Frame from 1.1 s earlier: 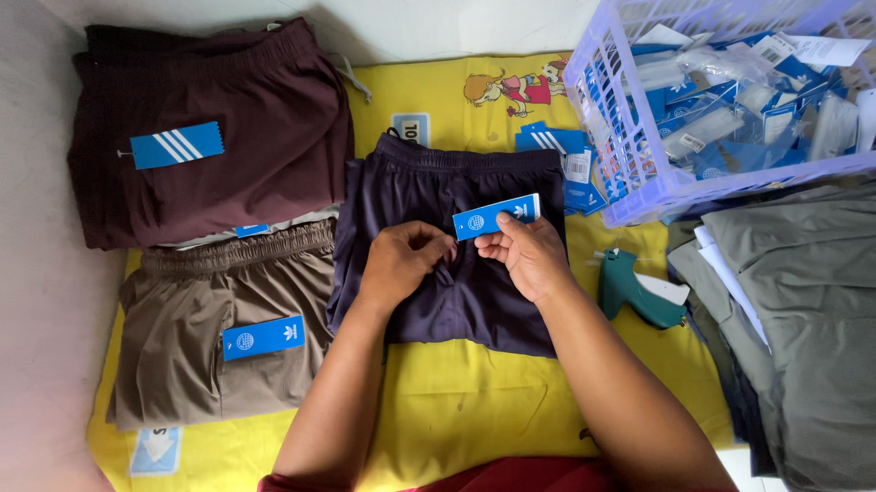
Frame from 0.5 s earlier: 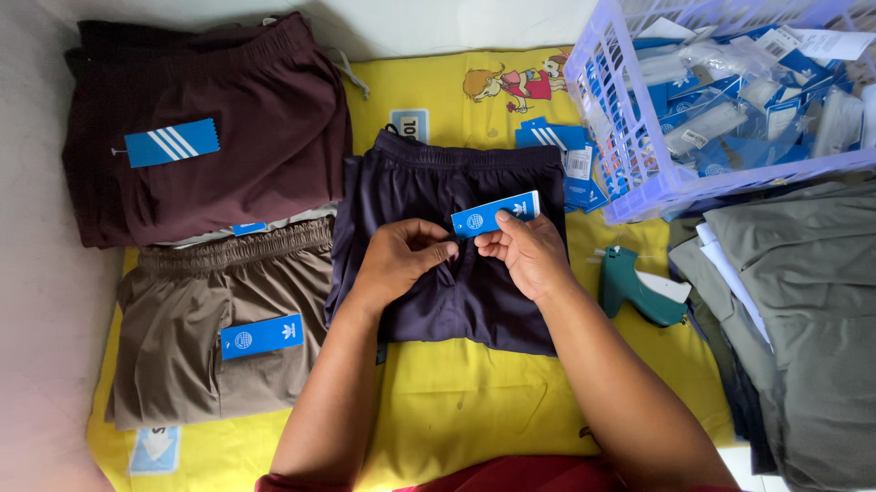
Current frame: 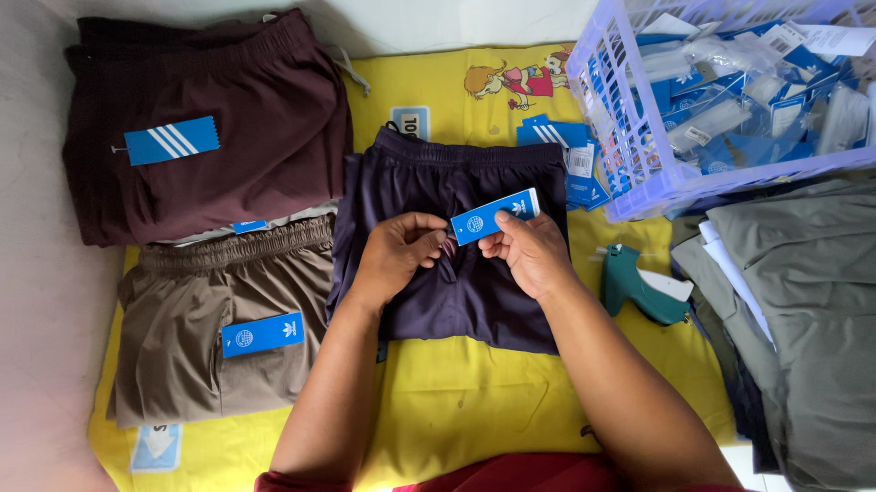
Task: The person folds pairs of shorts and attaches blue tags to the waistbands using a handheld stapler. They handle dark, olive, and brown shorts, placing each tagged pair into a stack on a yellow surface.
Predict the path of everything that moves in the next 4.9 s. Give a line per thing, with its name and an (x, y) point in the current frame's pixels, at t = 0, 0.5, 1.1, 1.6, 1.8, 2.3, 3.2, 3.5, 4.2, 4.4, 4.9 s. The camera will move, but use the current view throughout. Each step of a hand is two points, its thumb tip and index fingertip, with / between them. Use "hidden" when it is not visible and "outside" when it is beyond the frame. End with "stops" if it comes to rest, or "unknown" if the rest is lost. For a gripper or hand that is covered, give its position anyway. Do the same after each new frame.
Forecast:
blue Adidas hang tag: (495, 216) (495, 217) (496, 218) (495, 216) (495, 216) (496, 216) (490, 222) (491, 221) (499, 220) (492, 219) (481, 228)
left hand: (445, 237)/(447, 228) (455, 248)/(454, 235) (434, 242)/(435, 226) (436, 243)/(438, 231) (446, 248)/(441, 236) (425, 232)/(432, 227) (452, 254)/(435, 247) (439, 250)/(432, 247) (450, 244)/(454, 236) (446, 248)/(451, 240) (440, 247)/(442, 237)
right hand: (496, 216)/(500, 223) (494, 217)/(499, 224) (495, 216)/(501, 224) (494, 215)/(501, 223) (494, 216)/(501, 222) (495, 216)/(501, 223) (487, 219)/(493, 225) (489, 220)/(495, 224) (498, 218)/(503, 216) (491, 220)/(497, 218) (475, 227)/(486, 225)

